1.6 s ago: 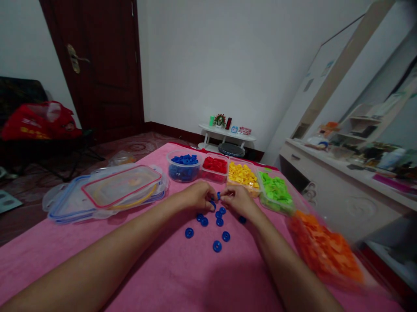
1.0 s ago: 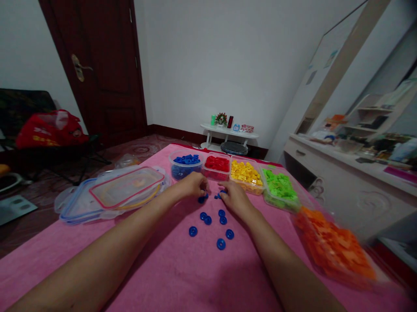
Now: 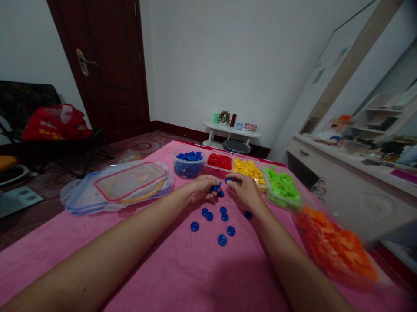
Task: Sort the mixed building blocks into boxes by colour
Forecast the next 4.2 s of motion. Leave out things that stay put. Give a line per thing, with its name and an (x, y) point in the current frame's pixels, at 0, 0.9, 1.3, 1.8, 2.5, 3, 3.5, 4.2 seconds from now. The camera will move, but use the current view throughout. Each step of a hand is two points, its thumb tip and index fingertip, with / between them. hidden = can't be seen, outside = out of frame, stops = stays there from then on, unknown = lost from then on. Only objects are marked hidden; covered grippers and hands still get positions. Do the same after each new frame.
round blue piece: (248, 214) (248, 214) (248, 214) (248, 214) (242, 215) (234, 205) (233, 205) hidden
handful of blue pieces: (216, 188) (210, 189) (201, 161) (200, 160) hidden hidden hidden hidden
left hand: (220, 184)/(222, 186) (214, 172)/(220, 183) (207, 150)/(209, 155) (210, 164)/(207, 167) (236, 248)/(235, 218) (229, 203)/(230, 199) (225, 186)/(223, 189) (222, 179)/(222, 186)
right hand: (227, 183)/(223, 178) (218, 182)/(215, 173) (228, 173)/(224, 172) (226, 192)/(222, 191) (245, 228)/(238, 211) (237, 210)/(236, 205) (236, 209)/(233, 203) (228, 189)/(227, 185)

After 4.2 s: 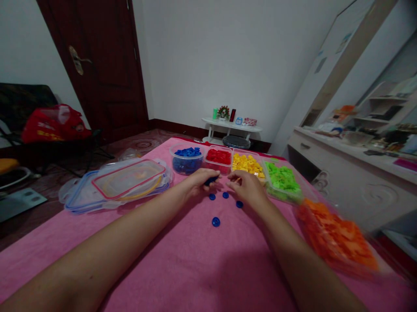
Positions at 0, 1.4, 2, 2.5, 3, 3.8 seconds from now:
left hand: (221, 174)/(220, 180) (227, 233)/(232, 233) (242, 198)/(240, 204) (272, 248)/(277, 249) (202, 136)/(200, 138) (201, 159)/(200, 151)
right hand: (227, 184)/(226, 179) (240, 204)/(238, 202) (249, 195)/(250, 193) (248, 169)/(248, 174) (252, 165)/(251, 171) (244, 172)/(242, 177)

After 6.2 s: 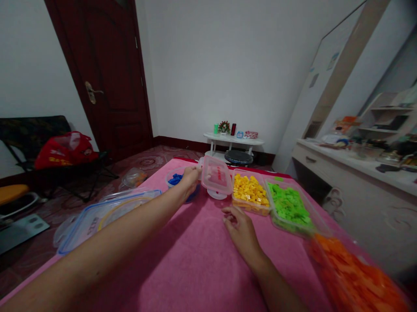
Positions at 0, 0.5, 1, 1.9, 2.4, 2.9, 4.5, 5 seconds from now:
clear lid with red rim: hidden (210, 166) (213, 193) (214, 209) (210, 223) (211, 218) (216, 219) (215, 219)
clear box of red blocks: (216, 186) (215, 186) (215, 222) (217, 217) (215, 230) (217, 226) stops
round lid with yellow rim: (124, 212) (124, 212) (124, 212) (124, 212) (124, 212) (124, 212) hidden (185, 177)
right hand: (228, 220)/(222, 212) (223, 200)/(218, 186) (231, 258)/(220, 239) (234, 205)/(234, 197) (236, 226)/(239, 214) (234, 215)/(233, 207) (233, 220)/(232, 212) (233, 219)/(233, 210)

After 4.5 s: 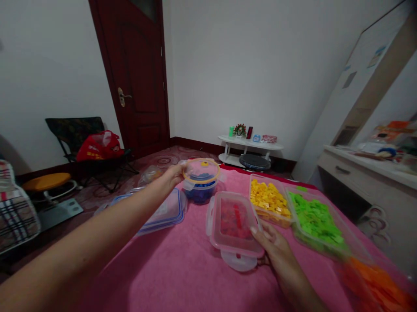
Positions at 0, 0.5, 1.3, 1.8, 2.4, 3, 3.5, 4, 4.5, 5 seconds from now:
clear lid with red rim: (235, 224) (235, 224) (234, 225) (233, 225) (217, 195) (217, 193) (219, 193) (220, 187) (218, 192) (219, 192)
clear box of red blocks: (235, 231) (235, 231) (234, 232) (233, 232) (216, 205) (216, 201) stops
round lid with yellow rim: hidden (201, 178) (203, 177) (202, 172) (199, 166) stops
round tub of blue blocks: (201, 188) (201, 188) (200, 190) (202, 183) (198, 177) stops
right hand: (252, 228)/(250, 219) (252, 226)/(251, 216) (251, 226)/(251, 219) (246, 236)/(246, 234) (222, 205)/(225, 204) (230, 206)/(231, 207) (229, 206)/(236, 207) (234, 191)/(239, 195) (225, 204)/(231, 202) (227, 205)/(231, 205)

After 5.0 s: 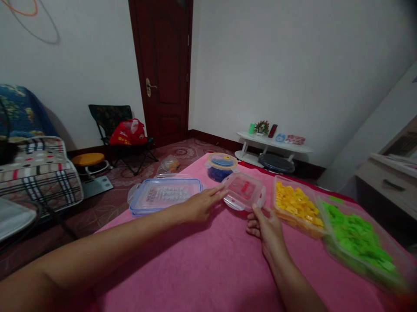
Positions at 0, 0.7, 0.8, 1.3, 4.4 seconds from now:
left hand: (215, 210)/(230, 192) (168, 182)/(175, 178) (170, 180)/(175, 179) (174, 174)/(175, 167) (189, 228)/(198, 223)
right hand: (255, 204)/(257, 205) (255, 206)/(260, 198) (246, 209)/(250, 200) (233, 219)/(233, 205) (197, 200)/(199, 202)

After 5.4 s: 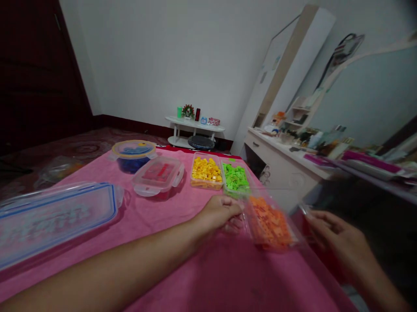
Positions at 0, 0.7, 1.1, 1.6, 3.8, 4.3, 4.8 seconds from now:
clear rectangular lid: (274, 217) (278, 223) (281, 233) (285, 234) (277, 217) (279, 220) (258, 208)
clear box of orange blocks: (268, 224) (268, 224) (268, 224) (268, 224) (278, 225) (280, 227) (257, 214)
left hand: (249, 205)/(241, 213) (253, 198)/(249, 186) (248, 209)/(251, 197) (256, 194)/(258, 201) (256, 216)/(256, 211) (254, 216)/(254, 211) (258, 206)/(252, 203)

